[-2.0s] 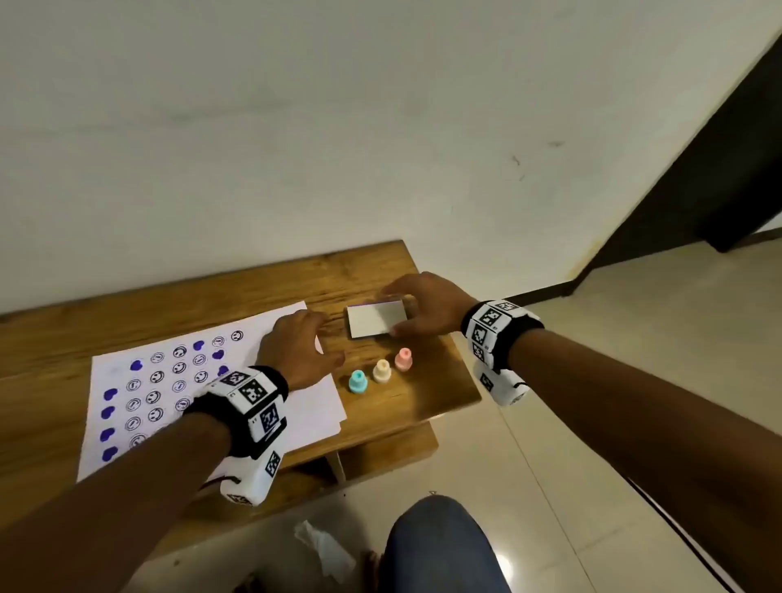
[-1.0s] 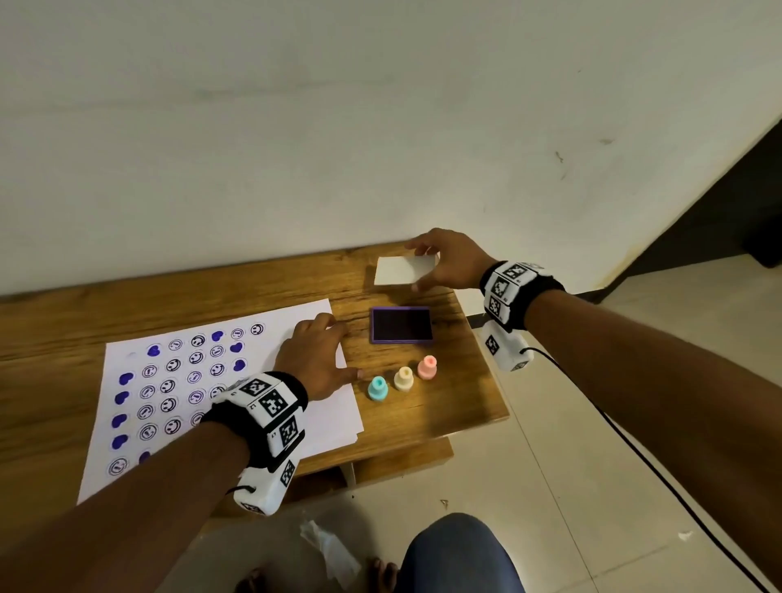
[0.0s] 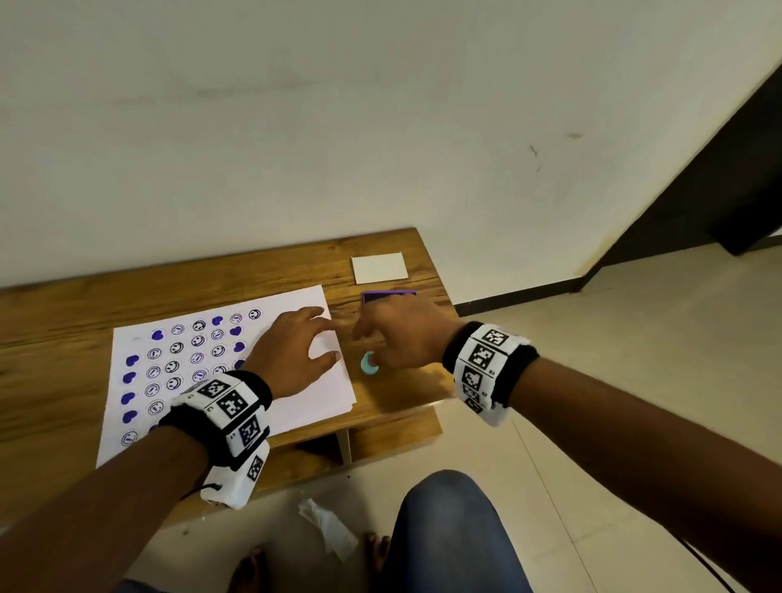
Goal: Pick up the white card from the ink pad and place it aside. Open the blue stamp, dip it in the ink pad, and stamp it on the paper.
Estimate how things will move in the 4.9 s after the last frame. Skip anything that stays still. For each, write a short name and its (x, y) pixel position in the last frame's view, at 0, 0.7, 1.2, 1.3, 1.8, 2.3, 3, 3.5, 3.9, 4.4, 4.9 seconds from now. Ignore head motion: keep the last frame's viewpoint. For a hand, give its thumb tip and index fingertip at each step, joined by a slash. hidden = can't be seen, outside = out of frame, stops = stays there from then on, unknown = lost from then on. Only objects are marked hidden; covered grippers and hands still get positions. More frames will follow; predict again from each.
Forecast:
blue stamp: (369, 362) (354, 352) (361, 347) (362, 344) (415, 321) (420, 322) (409, 289) (396, 293) (385, 300) (385, 302) (403, 276)
blue stamp cap: hidden (347, 362) (353, 355) (354, 352) (355, 376) (374, 372) stops
left hand: (341, 351)/(336, 322) (366, 369)/(356, 335) (371, 364)/(363, 335) (371, 362)/(364, 333) (369, 383)/(363, 354) (385, 378)/(375, 355) (366, 331)/(360, 299) (381, 329)/(375, 293) (381, 329)/(374, 295) (381, 330)/(376, 295) (358, 322)/(341, 280)
right hand: (366, 357)/(352, 333) (359, 351)/(354, 342) (367, 343)/(361, 339) (370, 340)/(362, 338) (421, 327)/(415, 314) (424, 326)/(423, 313) (407, 291)/(413, 279) (394, 296)/(401, 283) (382, 300)/(387, 291) (382, 305)/(387, 295) (395, 276)/(407, 269)

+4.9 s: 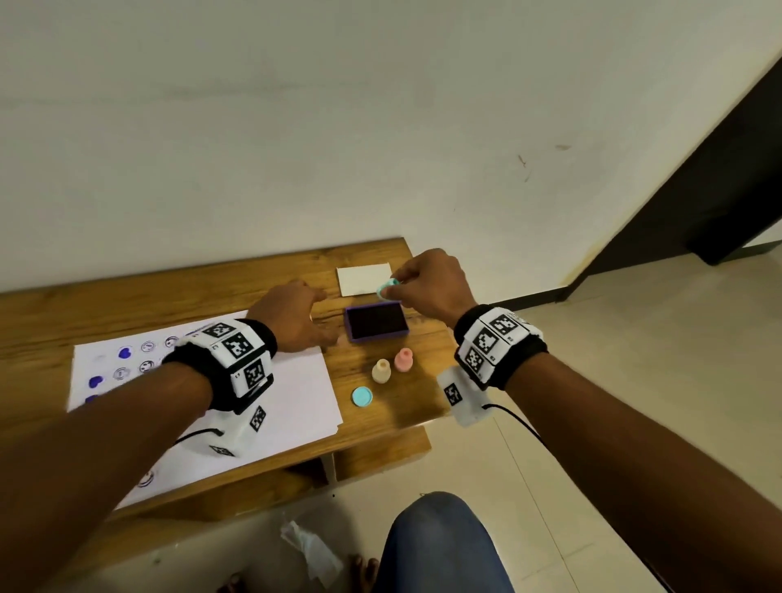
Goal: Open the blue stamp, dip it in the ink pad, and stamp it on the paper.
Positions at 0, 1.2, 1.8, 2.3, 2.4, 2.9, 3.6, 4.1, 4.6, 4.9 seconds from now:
blue stamp: (389, 289) (162, 438) (154, 442) (153, 444) (149, 431) (222, 392) (356, 373) (378, 392) (361, 397) (357, 397)
left hand: (341, 339)/(324, 292) (67, 473)/(60, 418) (69, 470)/(60, 416) (70, 469)/(61, 416) (73, 467)/(64, 418) (65, 467)/(66, 419) (286, 423)/(281, 391) (361, 422)/(339, 370) stops
right hand: (380, 289)/(393, 281) (156, 446)/(177, 423) (148, 446)/(170, 424) (145, 450)/(171, 419) (146, 437)/(171, 421) (227, 391)/(240, 383) (346, 375)/(358, 359) (371, 397)/(375, 378) (354, 396)/(358, 385) (351, 394)/(352, 384)

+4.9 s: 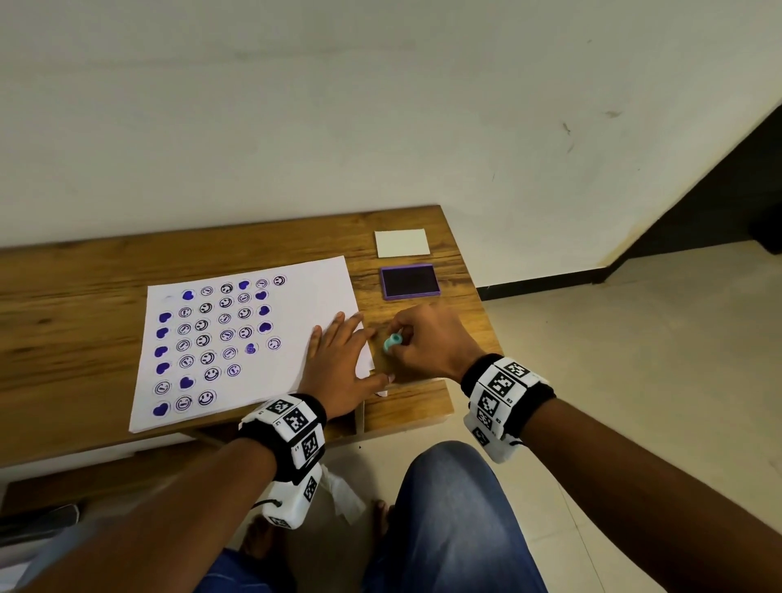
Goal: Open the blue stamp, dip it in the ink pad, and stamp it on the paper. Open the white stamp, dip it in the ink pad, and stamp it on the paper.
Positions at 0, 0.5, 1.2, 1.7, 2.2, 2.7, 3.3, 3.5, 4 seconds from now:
white stamp: hidden hidden hidden (411, 324) (415, 315) (400, 311) (422, 298) (447, 290) (454, 287)
left hand: (392, 368)/(376, 323) (392, 367)/(375, 325) (393, 369)/(373, 322) (395, 368)/(375, 322) (397, 363)/(372, 310) (403, 324)/(391, 294) (402, 322)/(393, 297) (398, 328)/(395, 300) (391, 334)/(394, 311)
right hand: (387, 341)/(388, 334) (389, 343)/(384, 333) (379, 353)/(384, 333) (407, 323)/(415, 306) (413, 305)/(423, 309) (407, 298)/(408, 308) (430, 300)/(421, 291) (454, 292)/(445, 279) (457, 285)/(456, 275)

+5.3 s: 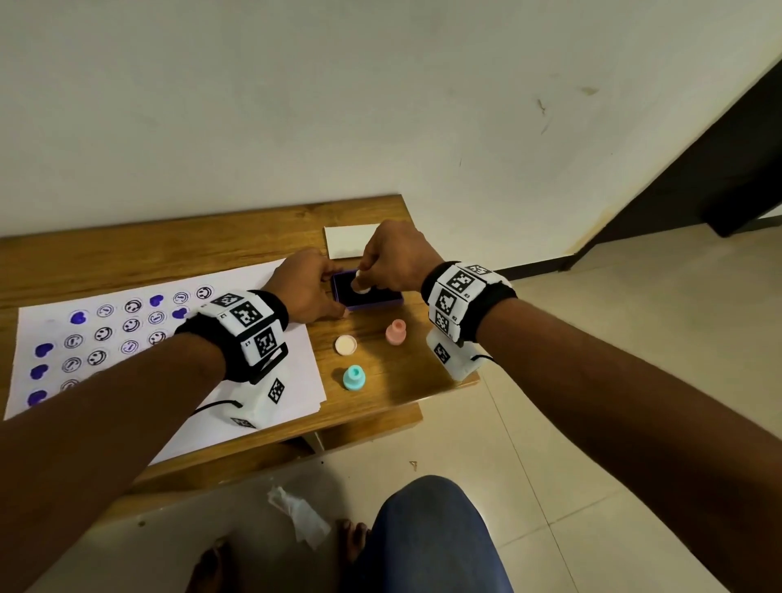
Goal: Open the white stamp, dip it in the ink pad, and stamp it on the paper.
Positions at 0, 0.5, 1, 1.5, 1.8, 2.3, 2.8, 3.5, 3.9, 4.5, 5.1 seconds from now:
white stamp: (360, 282) (369, 228) (212, 322) (138, 388) (137, 403) (150, 404) (154, 408) (150, 357) (270, 308) (385, 315) (361, 334)
left hand: (350, 312)/(347, 273) (320, 290)/(306, 237) (21, 404)/(15, 352) (6, 454)/outside (16, 460)/outside (22, 460)/(2, 393) (24, 458)/(3, 396) (13, 464)/outside (8, 424)/(8, 390) (332, 365)/(327, 330) (351, 360)/(350, 329)
right hand: (358, 285)/(365, 275) (366, 233)/(378, 233) (207, 323)/(232, 318) (125, 393)/(153, 377) (125, 404)/(152, 387) (131, 411)/(160, 394) (142, 417)/(166, 400) (146, 357)/(173, 356) (267, 304)/(282, 305) (383, 309)/(391, 298) (357, 336)/(362, 315)

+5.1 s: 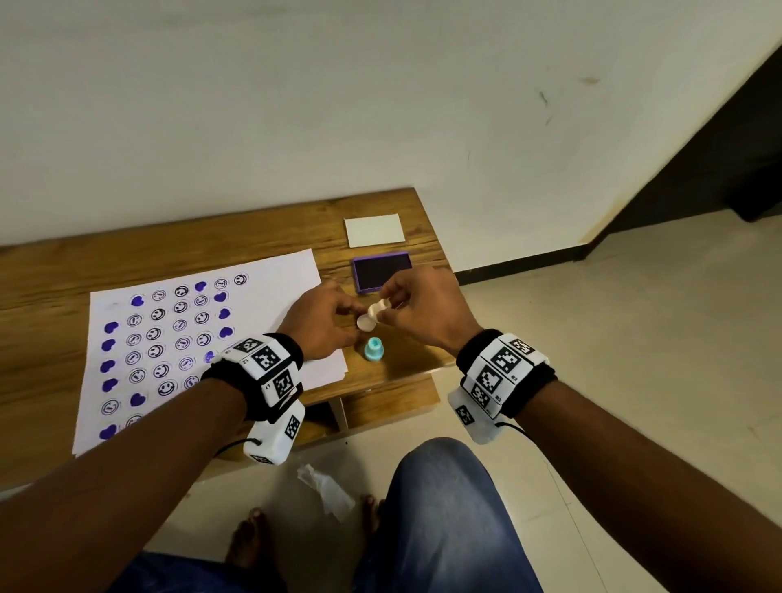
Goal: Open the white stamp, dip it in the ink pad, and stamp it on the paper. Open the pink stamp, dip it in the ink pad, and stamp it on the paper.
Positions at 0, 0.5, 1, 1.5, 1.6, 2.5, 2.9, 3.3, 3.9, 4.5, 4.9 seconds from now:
white stamp: (379, 309) (366, 318) stops
pink stamp: (409, 310) (409, 310) (409, 310) (409, 310) (409, 310) (420, 292) (422, 291) (464, 289) (474, 301) (448, 281) (395, 249)
pink stamp cap: hidden hidden hidden hidden hidden (413, 296) (415, 296) (430, 341) stops
left hand: (371, 334)/(369, 308) (367, 333)/(364, 309) (359, 335)/(353, 315) (364, 338)/(366, 304) (358, 337)/(358, 300) (425, 306)/(411, 273) (427, 303)/(420, 274) (438, 354)/(444, 323) (441, 339)/(443, 328) (388, 294)/(392, 274) (360, 296)/(355, 251)
right hand: (375, 311)/(380, 293) (362, 319)/(364, 308) (361, 316)/(363, 312) (401, 288)/(394, 269) (411, 288)/(408, 270) (434, 280)/(424, 275) (434, 287)/(422, 285) (471, 287)/(467, 282) (479, 298)/(477, 294) (443, 282)/(450, 271) (393, 246)/(396, 236)

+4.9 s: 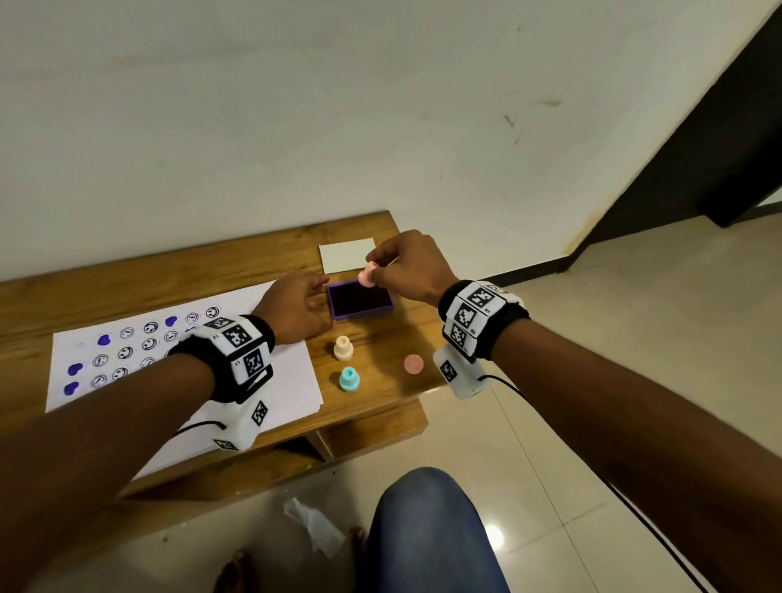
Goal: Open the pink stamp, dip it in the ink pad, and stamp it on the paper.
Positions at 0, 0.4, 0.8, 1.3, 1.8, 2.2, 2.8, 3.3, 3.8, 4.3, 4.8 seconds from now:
pink stamp: (368, 274) (353, 286) (351, 290) (356, 272) (306, 283) (205, 371) (192, 383) (205, 395) (204, 404) (197, 356) (214, 350)
left hand: (334, 323)/(329, 278) (347, 323)/(333, 273) (349, 317)/(343, 277) (349, 322)/(341, 277) (157, 334)/(153, 302) (26, 445)/(18, 403) (60, 455)/(44, 410) (60, 453)/(41, 412) (59, 451)/(39, 410) (56, 455)/(36, 416) (49, 456)/(33, 415)
right hand: (365, 272)/(368, 261) (348, 283)/(354, 277) (348, 295)/(357, 283) (350, 271)/(361, 267) (299, 280)/(311, 279) (189, 377)/(206, 365) (175, 384)/(192, 370) (183, 401)/(201, 387) (188, 412)/(205, 398) (184, 359)/(204, 356) (199, 353)/(222, 348)

